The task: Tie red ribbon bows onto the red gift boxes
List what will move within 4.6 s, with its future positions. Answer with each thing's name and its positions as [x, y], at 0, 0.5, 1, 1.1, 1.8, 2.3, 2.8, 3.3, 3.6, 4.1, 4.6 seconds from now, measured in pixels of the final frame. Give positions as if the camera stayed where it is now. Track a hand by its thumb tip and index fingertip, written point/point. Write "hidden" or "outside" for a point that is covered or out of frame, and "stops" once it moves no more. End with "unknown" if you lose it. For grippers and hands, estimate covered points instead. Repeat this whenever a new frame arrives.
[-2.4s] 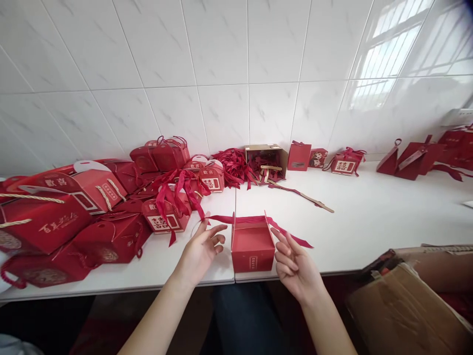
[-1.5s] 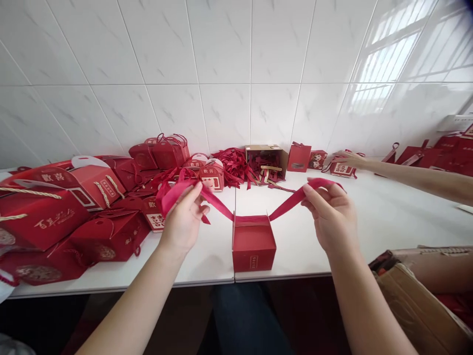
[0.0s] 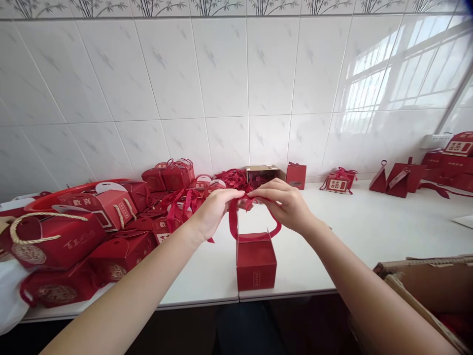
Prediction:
small red gift box: [256, 261] [256, 261] [253, 258] [253, 258] [256, 267] [256, 266] [262, 269] [257, 278] [255, 273] [252, 272] [253, 265]
red satin ribbon: [245, 204] [252, 204] [250, 241] [250, 242] [254, 249] [254, 249] [258, 255] [254, 247] [253, 245] [256, 243] [254, 246]
left hand: [246, 192]/[250, 202] [226, 218]/[225, 213] [202, 264]/[202, 258] [216, 252]/[216, 241] [250, 254]/[246, 242] [247, 252]/[236, 254] [236, 267]/[236, 269] [252, 246]/[259, 241] [248, 250]/[259, 242] [253, 248]/[261, 250] [243, 244]/[243, 248]
right hand: [260, 196]/[246, 196] [284, 204]/[273, 197] [305, 236]/[305, 230] [290, 230]/[288, 225] [261, 251]/[278, 257] [268, 246]/[280, 252] [285, 252]/[288, 265] [257, 247]/[258, 257] [257, 249]/[259, 255] [259, 252]/[266, 252] [269, 245]/[270, 242]

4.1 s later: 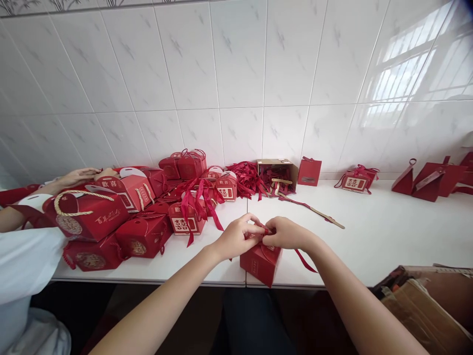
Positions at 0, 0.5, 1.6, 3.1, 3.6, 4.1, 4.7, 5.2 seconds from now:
small red gift box: [262, 258] [262, 253] [263, 252] hidden [344, 180] stops
red satin ribbon: [266, 232] [264, 235] [264, 232] hidden [349, 172] stops
small red gift box with red cord: [186, 217] [186, 217] [186, 217] [186, 217] [186, 217] [186, 217] [186, 217] [196, 215]
red satin ribbon: hidden hidden hidden [217, 219] [206, 202] [262, 269] [295, 282] [317, 317]
left hand: [262, 237]/[270, 240] [253, 233]/[252, 237] [257, 228]/[250, 236] [223, 224]/[219, 215] [199, 203]/[198, 204] [248, 275]/[252, 266] [209, 246]/[205, 227] [206, 214]/[170, 200]
right hand: [268, 241]/[275, 242] [279, 236]/[279, 234] [278, 232]/[279, 236] unknown

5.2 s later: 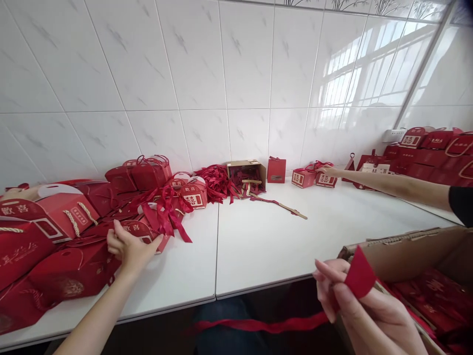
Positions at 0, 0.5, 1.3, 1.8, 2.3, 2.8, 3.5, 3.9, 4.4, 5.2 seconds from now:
small red gift box with red cord: [144, 237] [174, 239] [224, 243] [224, 246] [228, 251] [224, 247] [227, 246] [231, 251] [238, 255] [249, 261]
red satin ribbon: [270, 326] [262, 323] [254, 315] [258, 316] [258, 316] [260, 282] [241, 267] [243, 249] [247, 269] [254, 290]
right hand: [336, 290]/[319, 267] [308, 292]/[299, 285] [276, 258]/[270, 262] [254, 227]/[249, 234] [247, 222]/[244, 229] [248, 212]/[249, 202] [253, 207]/[250, 216] [292, 233]/[282, 243] [248, 217]/[250, 228] [232, 230]/[233, 241]

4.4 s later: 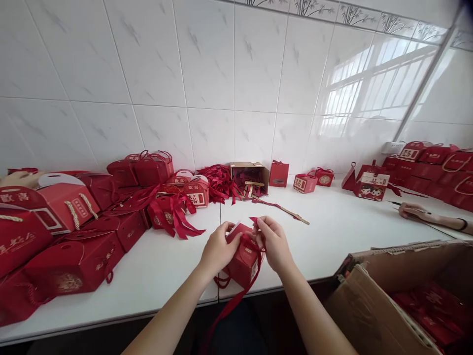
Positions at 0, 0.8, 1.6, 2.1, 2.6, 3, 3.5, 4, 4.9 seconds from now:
small red gift box with red cord: [242, 256] [254, 263] [254, 259] [248, 261] [248, 260] [248, 260] [246, 261] stops
red satin ribbon: [255, 271] [262, 294] [270, 240] [250, 244] [250, 240] [250, 243] [247, 238] [244, 235] [245, 235]
left hand: [241, 232]/[238, 227] [236, 233]/[239, 241] [229, 230]/[226, 235] [229, 243]/[211, 254] [220, 239]/[211, 246] [225, 240]/[209, 248] [214, 246]/[207, 253] [219, 265]/[216, 247] [193, 230]/[191, 231]
right hand: [257, 218]/[258, 229] [239, 231]/[240, 242] [275, 240]/[272, 246] [268, 242]/[281, 252] [277, 243]/[282, 246] [278, 236]/[284, 252] [284, 240]/[285, 246] [265, 270]/[258, 268] [293, 228]/[289, 229]

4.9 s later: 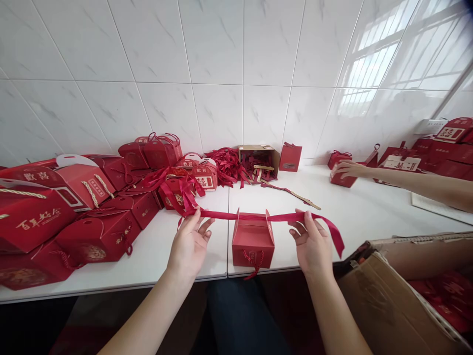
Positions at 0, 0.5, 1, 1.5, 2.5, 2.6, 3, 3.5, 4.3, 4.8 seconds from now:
red satin ribbon: [253, 217] [253, 217] [253, 216] [252, 216] [257, 171] [257, 173] [252, 194] [255, 188] [248, 223] [246, 225]
left hand: [201, 211]/[199, 211] [209, 173]/[211, 169] [220, 159]/[219, 154] [229, 147]/[231, 147] [259, 174]/[252, 156] [262, 181]/[253, 159] [243, 178]/[243, 166] [250, 182]/[254, 168] [221, 220]/[220, 218] [236, 223]/[230, 219]
right hand: [305, 212]/[300, 212] [305, 180]/[298, 178] [302, 167]/[299, 166] [299, 157]/[295, 156] [271, 174]/[265, 177] [266, 177]/[262, 186] [275, 196]/[259, 197] [278, 193]/[259, 188] [287, 219]/[286, 203] [251, 239]/[246, 208]

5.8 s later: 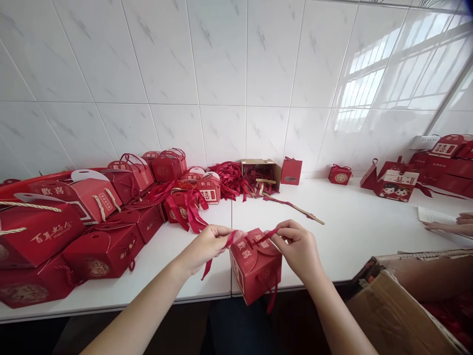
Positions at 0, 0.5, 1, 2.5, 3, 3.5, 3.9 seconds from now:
small red gift box with red cord: [256, 265] [255, 269] [254, 263] hidden [328, 183] stops
red satin ribbon: [250, 243] [254, 238] [253, 243] hidden [332, 176] stops
red satin ribbon: hidden hidden hidden [200, 227] [217, 231] [246, 238] [251, 222]
left hand: [244, 239]/[249, 243] [246, 247]/[260, 239] [240, 237]/[241, 244] [208, 237]/[204, 230] [231, 251]/[232, 241] [229, 275]/[231, 261] [193, 242]/[194, 240]
right hand: [271, 232]/[271, 244] [258, 244]/[259, 248] [270, 254]/[274, 251] unknown

